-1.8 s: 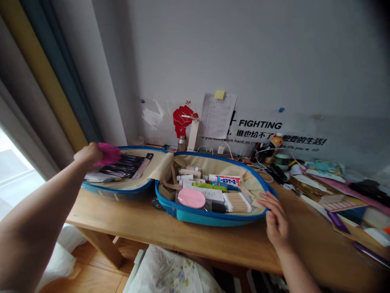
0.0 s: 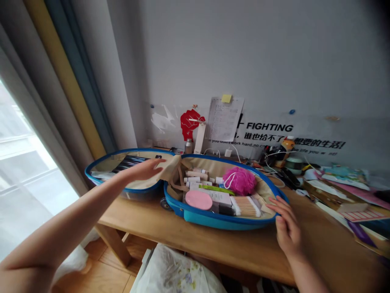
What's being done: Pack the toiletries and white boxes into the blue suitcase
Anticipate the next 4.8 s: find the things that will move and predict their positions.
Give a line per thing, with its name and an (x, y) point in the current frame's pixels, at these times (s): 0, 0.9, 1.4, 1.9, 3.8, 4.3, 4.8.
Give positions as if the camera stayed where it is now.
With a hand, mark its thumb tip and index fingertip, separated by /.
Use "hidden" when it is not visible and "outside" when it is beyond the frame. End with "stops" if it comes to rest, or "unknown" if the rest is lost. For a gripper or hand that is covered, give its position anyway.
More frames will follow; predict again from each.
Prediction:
white plastic packet: (102, 174) (148, 159) (177, 150) (222, 169) (216, 181) stops
dark toothbrush multipack: (134, 164) (134, 164) (134, 164) (134, 164) (140, 166) (137, 160) (161, 154)
left hand: (161, 169)/(166, 164) (129, 165)/(119, 171) (172, 142)/(168, 146) (216, 165)/(219, 164) (134, 179)/(141, 167) (129, 167)/(131, 163) (149, 162)/(157, 151)

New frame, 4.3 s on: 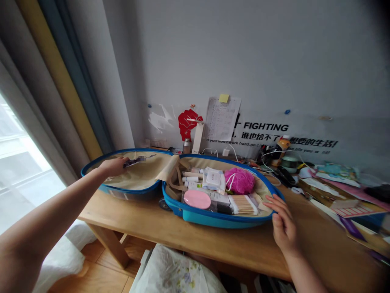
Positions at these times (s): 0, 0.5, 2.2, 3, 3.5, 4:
dark toothbrush multipack: (134, 160) (159, 154) (194, 184) stops
left hand: (126, 168)/(128, 163) (147, 162)/(155, 151) (192, 179)/(200, 179) (168, 242)/(164, 261) (133, 195)/(138, 189) (136, 193)/(138, 194)
right hand: (274, 214)/(262, 204) (274, 214)/(262, 205) (274, 214)/(262, 204) (274, 214)/(263, 205) (274, 214)/(263, 206) (282, 215)/(273, 212)

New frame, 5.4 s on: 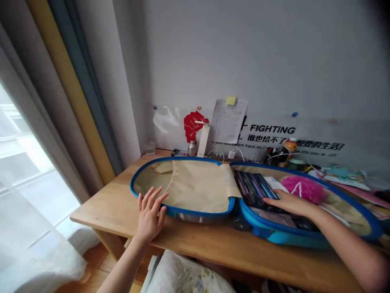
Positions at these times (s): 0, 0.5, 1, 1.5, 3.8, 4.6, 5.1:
white plastic packet: (275, 185) (275, 185) (275, 185) (275, 185) hidden (158, 189) (149, 192)
dark toothbrush multipack: (258, 194) (266, 171) (186, 171) (175, 176) stops
right hand: (263, 196)/(270, 192) (274, 170)/(278, 161) (198, 169)/(189, 156) (183, 174)/(175, 167) unknown

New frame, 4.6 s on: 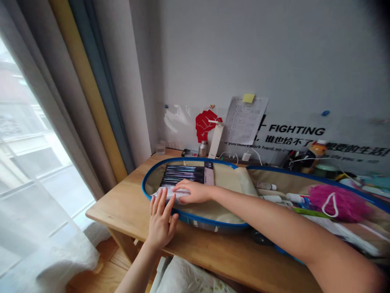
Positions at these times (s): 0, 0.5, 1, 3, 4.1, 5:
white plastic packet: (171, 193) (161, 194) (177, 197) stops
pink round case: (311, 231) (311, 231) (311, 231) (310, 212) (202, 206) (205, 203)
right hand: (178, 201)/(170, 190) (165, 211)/(161, 202) (204, 164)/(196, 158) (309, 219)/(293, 189) (197, 212)/(193, 204) unknown

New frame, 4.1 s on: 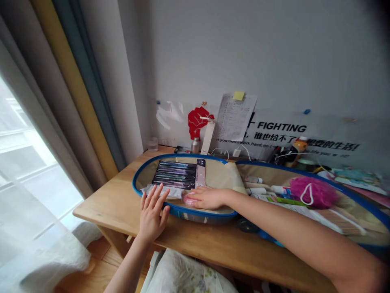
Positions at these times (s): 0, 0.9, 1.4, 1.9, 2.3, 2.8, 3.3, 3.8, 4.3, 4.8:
pink mesh bath pouf: (313, 192) (313, 192) (312, 191) (225, 176) (171, 166) (150, 173) stops

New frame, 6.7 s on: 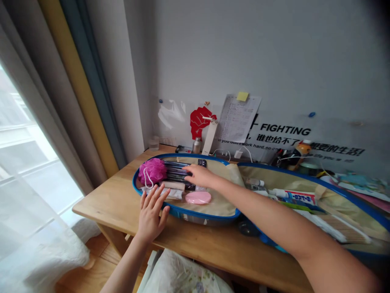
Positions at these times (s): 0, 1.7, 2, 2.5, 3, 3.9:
red, white and blue toothpaste tube: (294, 196) (291, 171) (221, 162) (180, 177) (178, 180) (182, 180)
right hand: (187, 177)/(182, 169) (296, 176)/(293, 173) (221, 162)/(217, 158) (177, 178)/(181, 176) (177, 181)/(178, 176) (274, 187)/(273, 189)

